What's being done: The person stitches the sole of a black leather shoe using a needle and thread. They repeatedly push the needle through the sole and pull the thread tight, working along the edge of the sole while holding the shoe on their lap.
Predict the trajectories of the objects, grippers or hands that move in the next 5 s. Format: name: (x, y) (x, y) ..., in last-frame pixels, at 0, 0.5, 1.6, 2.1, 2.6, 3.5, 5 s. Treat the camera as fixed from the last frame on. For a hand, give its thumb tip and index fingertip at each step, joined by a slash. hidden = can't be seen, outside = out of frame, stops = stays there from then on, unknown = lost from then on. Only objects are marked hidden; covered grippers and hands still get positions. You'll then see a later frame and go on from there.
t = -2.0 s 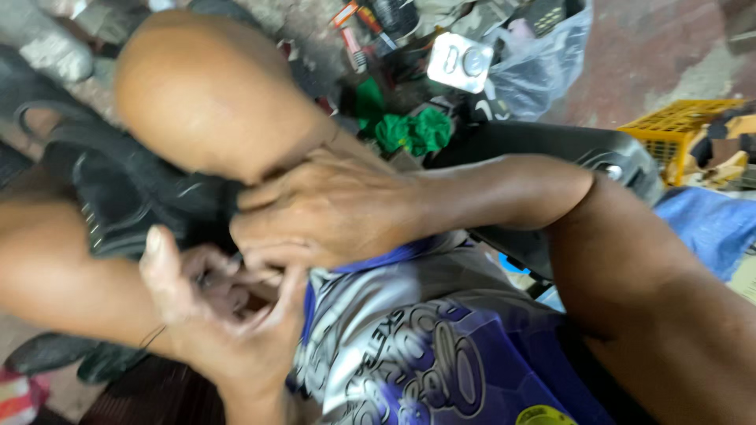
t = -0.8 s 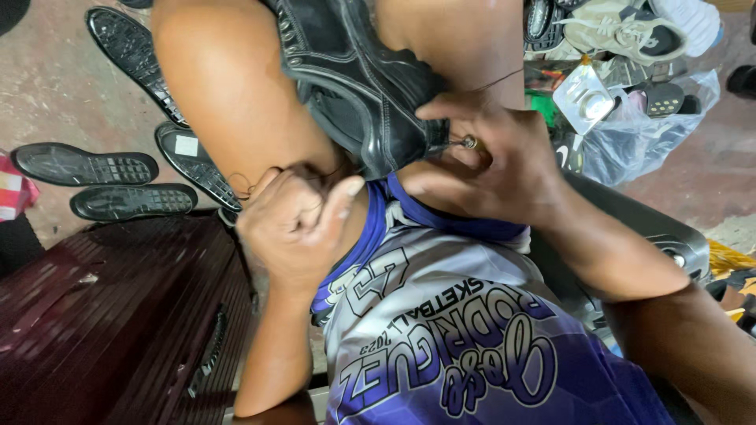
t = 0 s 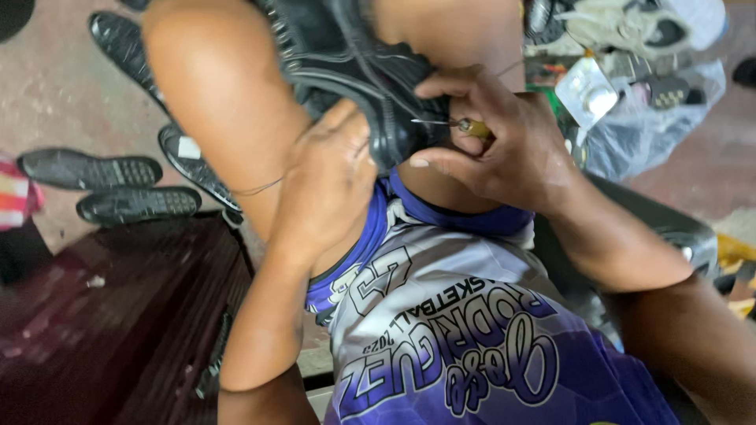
black leather shoe: (354, 71) (367, 75) (340, 50) (354, 80) (347, 93) (380, 88) (379, 7)
wooden-handled stitching awl: (465, 125) (490, 122) (444, 69) (461, 120) (476, 162) hidden (520, 68)
black thread: (260, 189) (259, 188) (256, 195) (265, 192) (263, 194) (263, 194) (306, 164)
left hand: (381, 141)/(398, 116) (376, 131)/(337, 164) (380, 138)/(379, 134) (390, 142)/(376, 149) (375, 140)/(361, 152) (419, 127)/(404, 137) (422, 95)/(412, 85)
right hand: (412, 162)/(433, 86) (444, 158)/(467, 83) (408, 66)/(447, 85) (565, 65)/(531, 73) (462, 157)/(442, 139) (460, 146)/(448, 139) (500, 77)/(505, 70)

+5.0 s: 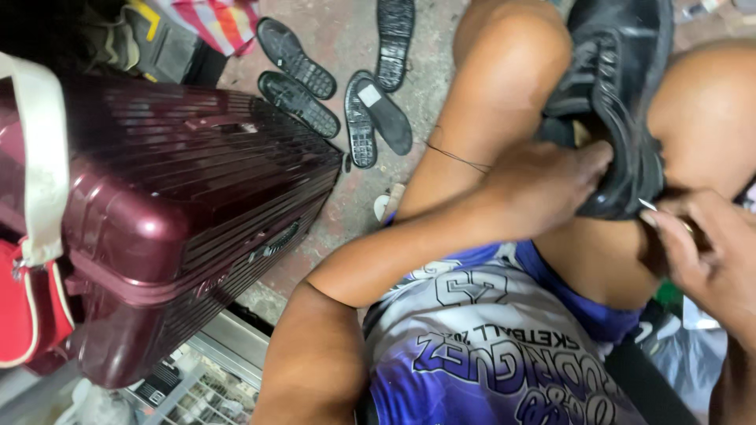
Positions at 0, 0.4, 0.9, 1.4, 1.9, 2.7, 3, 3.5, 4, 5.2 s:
black leather shoe: (614, 100) (606, 114) (604, 132) (602, 132) (610, 130) (613, 127) (612, 130) (618, 132) (636, 153) (611, 154)
wooden-handled stitching awl: (676, 221) (643, 210) (685, 221) (731, 232) (736, 245) outside (722, 220) (733, 240) (746, 263) (660, 248)
black thread: (458, 159) (451, 159) (447, 159) (453, 159) (478, 168) (477, 167) (481, 168) (476, 175) (471, 168) (489, 167)
left hand: (589, 178)/(586, 167) (576, 180)/(578, 172) (561, 190)/(569, 187) (586, 164)/(583, 159) (661, 238)/(703, 217) (631, 241)/(717, 175) (637, 256)/(703, 153) (642, 262)/(697, 153) (590, 181)/(597, 174) (588, 191)/(591, 190)
right hand: (653, 216)/(660, 214) (637, 214)/(657, 214) (628, 229)/(659, 220) (735, 235)/outside (706, 240)/outside (730, 278)/(741, 290) (699, 204)/(700, 210) outside (719, 263)/(754, 217) (594, 244)/(666, 189)

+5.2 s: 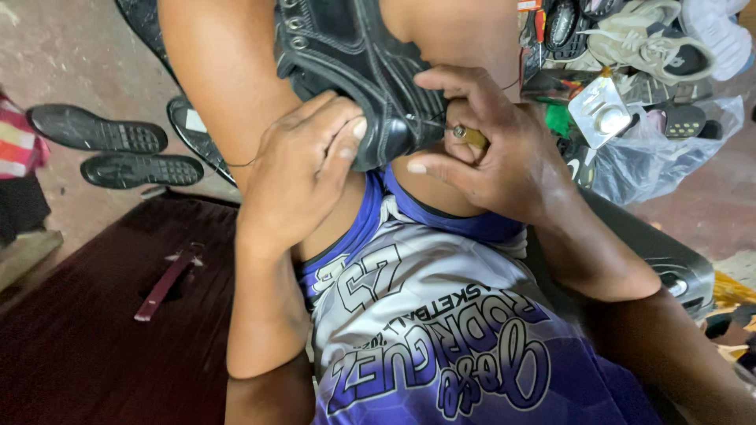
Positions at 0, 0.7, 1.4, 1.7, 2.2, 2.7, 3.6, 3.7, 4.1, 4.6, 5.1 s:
black leather shoe: (360, 71) (361, 73) (368, 66) (334, 32) (368, 66) (342, 77) (340, 75) (339, 70) (336, 67) (359, 94) (355, 91)
wooden-handled stitching awl: (465, 135) (483, 134) (443, 102) (419, 84) (503, 67) (474, 159) hidden hidden hidden (484, 121) (486, 114)
black thread: (242, 164) (246, 160) (251, 152) (243, 166) (242, 161) (466, 76) (466, 76) (466, 76) (466, 76) (264, 174) (299, 153)
left hand: (363, 123)/(364, 121) (356, 124)/(323, 153) (374, 138)/(337, 149) (378, 139)/(342, 157) (364, 135)/(365, 125) (358, 131)/(352, 136) (367, 115)/(362, 112) (363, 114)/(360, 107) (366, 106)/(359, 112) (200, 185)/(187, 165) (251, 169)/(277, 182)
right hand: (414, 164)/(434, 74) (441, 153)/(466, 110) (456, 96)/(474, 119) (367, 69)/(410, 84) outside/(467, 42) (456, 153)/(436, 134) (457, 149)/(428, 123) (453, 142)/(432, 126) (425, 139)/(418, 128) (452, 134)/(466, 116) (454, 120)/(464, 111)

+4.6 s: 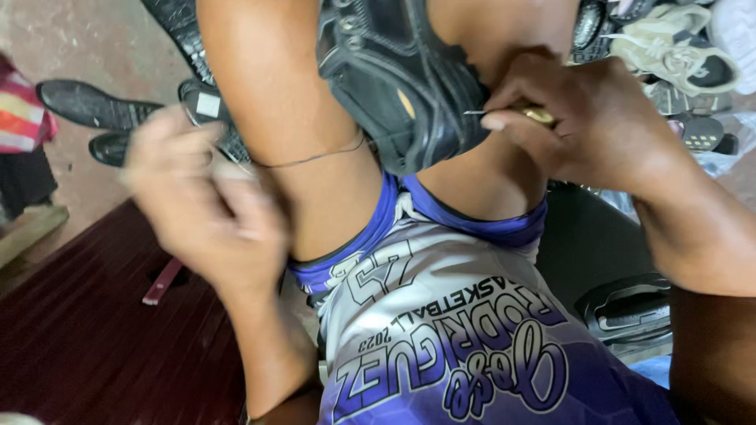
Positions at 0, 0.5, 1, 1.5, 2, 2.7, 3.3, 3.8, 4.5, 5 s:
black leather shoe: (399, 77) (396, 73) (386, 75) (385, 74) (392, 79) (406, 45) (403, 50) (384, 51) (400, 68) (388, 89)
wooden-handled stitching awl: (529, 114) (533, 107) (460, 124) (452, 117) (596, 95) (571, 131) (548, 164) (548, 146) (547, 119) (488, 154)
black thread: (310, 157) (347, 137) (269, 164) (271, 160) (506, 89) (325, 146) (458, 171) (447, 161) (499, 113) (444, 145)
left hand: (237, 163)/(225, 141) (292, 150)/(316, 165) (387, 132)/(385, 136) (384, 127)/(372, 133) (390, 119)/(390, 113) (431, 143)/(439, 126) (463, 177)/(465, 77) (456, 180)/(398, 58) (340, 122)/(350, 102) (378, 138)/(362, 148)
right hand: (493, 126)/(510, 108) (497, 112)/(509, 103) (463, 136)/(486, 122) (477, 120)/(486, 111) (534, 117)/(593, 101) (478, 166)/(491, 124) (501, 179)/(505, 166) unknown

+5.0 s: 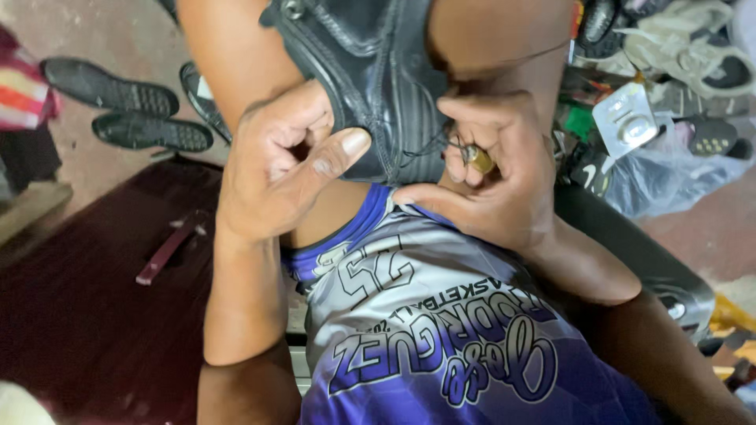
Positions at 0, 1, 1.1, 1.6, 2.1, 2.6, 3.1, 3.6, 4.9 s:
black leather shoe: (372, 83) (389, 78) (385, 70) (393, 75) (393, 84) (395, 83) (384, 80) (384, 79) (377, 80)
wooden-handled stitching awl: (475, 156) (493, 161) (494, 148) (505, 136) (493, 144) (537, 162) (555, 151) (499, 140) (523, 140)
black thread: (431, 144) (504, 63) (506, 67) (340, 129) (314, 134) (513, 72) (513, 72) (513, 72) (474, 115)
left hand: (359, 135)/(343, 145) (398, 140)/(356, 151) (402, 139)/(371, 143) (314, 111)/(266, 161) (260, 115)/(257, 117) (389, 128)/(361, 137) (371, 136)/(368, 131) (377, 139)/(373, 122) (362, 129)/(356, 120)
right hand: (400, 195)/(453, 102) (415, 191)/(472, 105) (416, 169)/(465, 94) (428, 151)/(476, 91) (429, 159)/(475, 101) (477, 190)/(509, 88) (501, 151)/(513, 143) (465, 143)/(488, 134) (482, 140)/(489, 120)

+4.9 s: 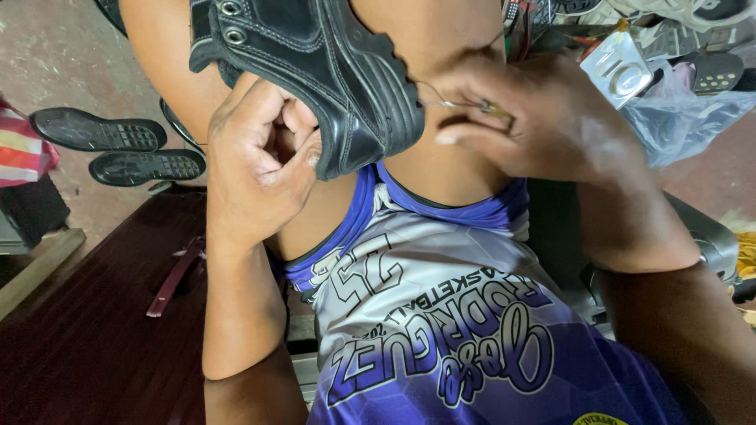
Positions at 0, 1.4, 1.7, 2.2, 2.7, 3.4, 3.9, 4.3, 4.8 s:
black leather shoe: (319, 77) (325, 35) (328, 16) (348, 10) (343, 20) (339, 27) (342, 31) (329, 20) (408, 27)
wooden-handled stitching awl: (488, 109) (448, 21) (503, 16) (579, 10) (493, 98) (426, 73) (479, 54) (520, 39) (569, 21)
black thread: (431, 92) (237, 153) (233, 141) outside outside outside outside outside (273, 134)
left hand: (317, 130)/(306, 122) (375, 131)/(367, 141) (365, 108)/(359, 111) (391, 102)/(350, 105) (378, 105)/(360, 91) (392, 109)/(357, 112) (390, 103)/(348, 118) (390, 91)/(346, 110) (176, 151)/(177, 158)
right hand: (444, 118)/(448, 95) (380, 14)/(419, 50) outside/(434, 2) outside (466, 87)/(448, 69) (480, 99)/(443, 72) (482, 97)/(452, 78) (440, 84)/(427, 71) (515, 26)/(533, 37)

